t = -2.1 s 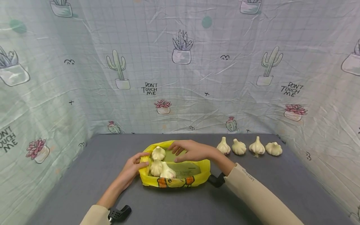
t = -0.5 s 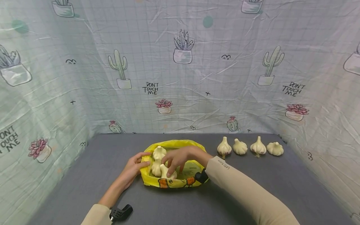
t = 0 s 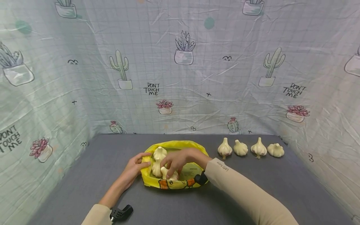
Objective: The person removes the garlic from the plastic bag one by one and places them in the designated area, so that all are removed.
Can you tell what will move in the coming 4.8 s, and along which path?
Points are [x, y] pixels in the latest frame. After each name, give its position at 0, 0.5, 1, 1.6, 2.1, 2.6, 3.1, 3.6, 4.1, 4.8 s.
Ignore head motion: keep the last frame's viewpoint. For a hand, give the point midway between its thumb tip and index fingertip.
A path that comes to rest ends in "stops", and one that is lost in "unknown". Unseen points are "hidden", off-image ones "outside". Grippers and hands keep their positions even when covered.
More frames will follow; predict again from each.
white garlic bulb: [170, 175] [171, 172] [173, 170] [174, 169] [174, 168] [176, 169] [183, 168] [192, 166] [201, 165] [214, 162]
right hand: [163, 177] [162, 172] [165, 168] [167, 168] [166, 166] [170, 167] [177, 165] [186, 164] [197, 162] [210, 158]

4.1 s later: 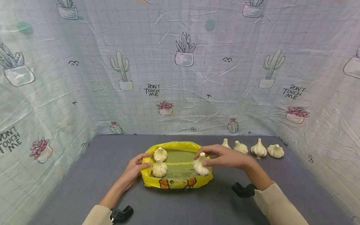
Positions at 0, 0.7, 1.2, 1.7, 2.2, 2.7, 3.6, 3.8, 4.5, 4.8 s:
white garlic bulb: [202, 166] [214, 163] [220, 161] [223, 160] [226, 160] [229, 161] [231, 164] [230, 166] [228, 168] [226, 169]
right hand: [197, 163] [211, 159] [217, 159] [220, 160] [223, 159] [226, 159] [228, 162] [227, 164] [224, 167] [223, 167]

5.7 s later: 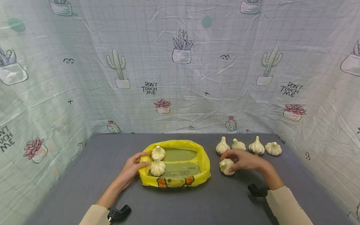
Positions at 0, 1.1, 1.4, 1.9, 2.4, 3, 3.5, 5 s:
right hand: [224, 166] [227, 164] [227, 164] [228, 161] [227, 154] [216, 150] [194, 145] [156, 159]

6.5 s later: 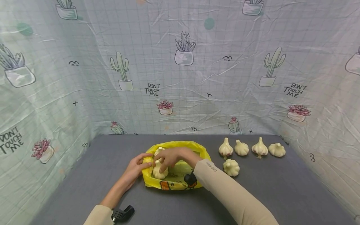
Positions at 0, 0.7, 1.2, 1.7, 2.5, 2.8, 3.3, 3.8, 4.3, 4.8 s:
white garlic bulb: [160, 171] [161, 168] [164, 162] [169, 158] [183, 156] [190, 156] [204, 154] [213, 155] [220, 155] [224, 155]
right hand: [154, 170] [156, 167] [159, 162] [165, 159] [181, 157] [188, 155] [201, 153] [210, 154] [217, 154] [221, 155]

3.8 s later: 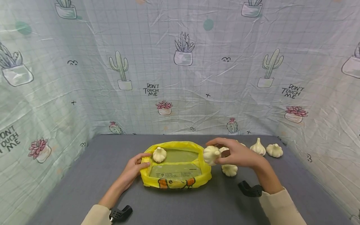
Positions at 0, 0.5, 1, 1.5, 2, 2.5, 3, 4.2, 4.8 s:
white garlic bulb: [212, 155] [218, 156] [223, 155] [228, 153] [238, 153] [245, 155] [248, 164] stops
right hand: [208, 155] [215, 154] [220, 155] [226, 152] [235, 152] [243, 153] [245, 161] stops

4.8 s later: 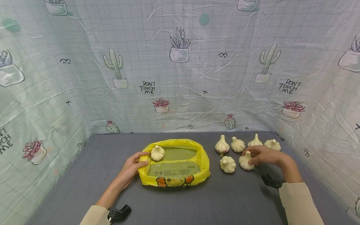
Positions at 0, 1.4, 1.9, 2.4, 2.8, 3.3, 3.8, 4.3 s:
right hand: [245, 160] [246, 155] [245, 150] [240, 145] [237, 141] [230, 141] [222, 141] [210, 144]

